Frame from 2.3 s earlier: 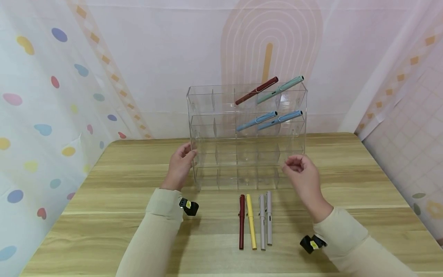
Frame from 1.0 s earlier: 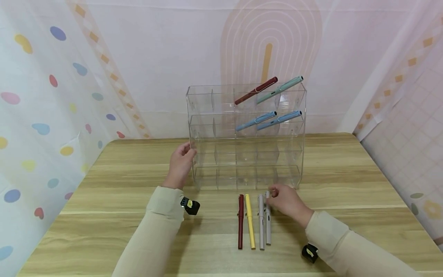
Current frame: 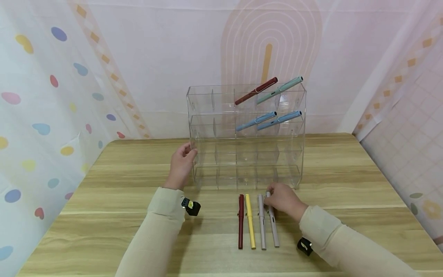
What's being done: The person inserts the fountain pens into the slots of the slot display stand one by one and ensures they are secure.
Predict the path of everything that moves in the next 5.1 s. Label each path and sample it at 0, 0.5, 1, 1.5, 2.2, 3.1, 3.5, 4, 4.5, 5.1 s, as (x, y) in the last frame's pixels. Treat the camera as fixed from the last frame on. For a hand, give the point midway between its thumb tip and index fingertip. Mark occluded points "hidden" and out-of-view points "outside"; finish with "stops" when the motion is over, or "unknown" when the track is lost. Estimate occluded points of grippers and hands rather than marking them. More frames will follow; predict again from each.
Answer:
pale gray fountain pen: (273, 219) (274, 219) (274, 205) (276, 186) (273, 150) (261, 144) (258, 146) stops
right hand: (256, 198) (259, 194) (264, 178) (271, 160) (283, 136) (267, 138) (261, 140) (258, 143) (258, 145) (263, 161)

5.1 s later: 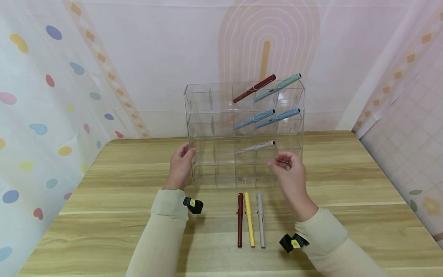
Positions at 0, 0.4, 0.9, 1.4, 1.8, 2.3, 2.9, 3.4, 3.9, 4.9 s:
pale gray fountain pen: (261, 220) (261, 220) (261, 220) (262, 220) (262, 220) (265, 220) (269, 207) (280, 180) (296, 155) (297, 138)
right hand: (262, 159) (257, 183) (249, 195) (247, 197) (245, 198) (247, 198) (257, 181) (278, 157) (300, 139) (301, 132)

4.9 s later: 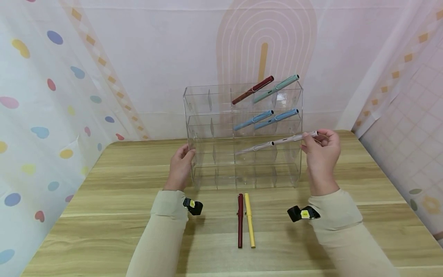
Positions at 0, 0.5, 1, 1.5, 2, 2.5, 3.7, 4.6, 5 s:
pale gray fountain pen: (296, 138) (285, 142) (279, 146) stops
right hand: (299, 133) (288, 138) (282, 140) (279, 142) (279, 142) (288, 146) (251, 191) (236, 197) (234, 199)

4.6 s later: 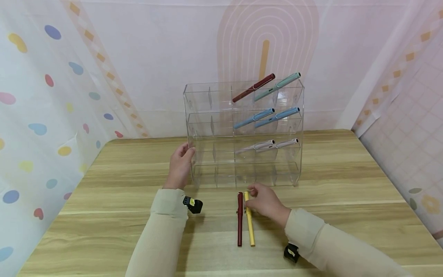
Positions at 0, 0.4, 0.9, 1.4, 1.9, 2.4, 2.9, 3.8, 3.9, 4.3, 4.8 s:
yellow fountain pen: (249, 219) (250, 219) (253, 218) (255, 218) (256, 212) (260, 198) (262, 181) (263, 164) (262, 164) (258, 168) (255, 170)
right hand: (236, 196) (234, 198) (235, 197) (236, 197) (242, 186) (252, 173) (262, 162) (266, 157) (266, 158) (260, 163) (255, 166)

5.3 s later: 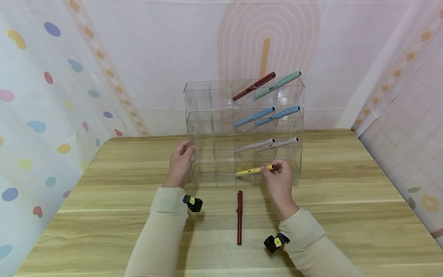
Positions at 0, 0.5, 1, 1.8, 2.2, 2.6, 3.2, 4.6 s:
dark red fountain pen: (239, 218) (239, 218) (239, 218) (239, 218) (239, 218) (240, 218) (240, 218) (254, 213)
right hand: (255, 167) (255, 168) (261, 175) (241, 196) (232, 195) (227, 197) (226, 201) (242, 188)

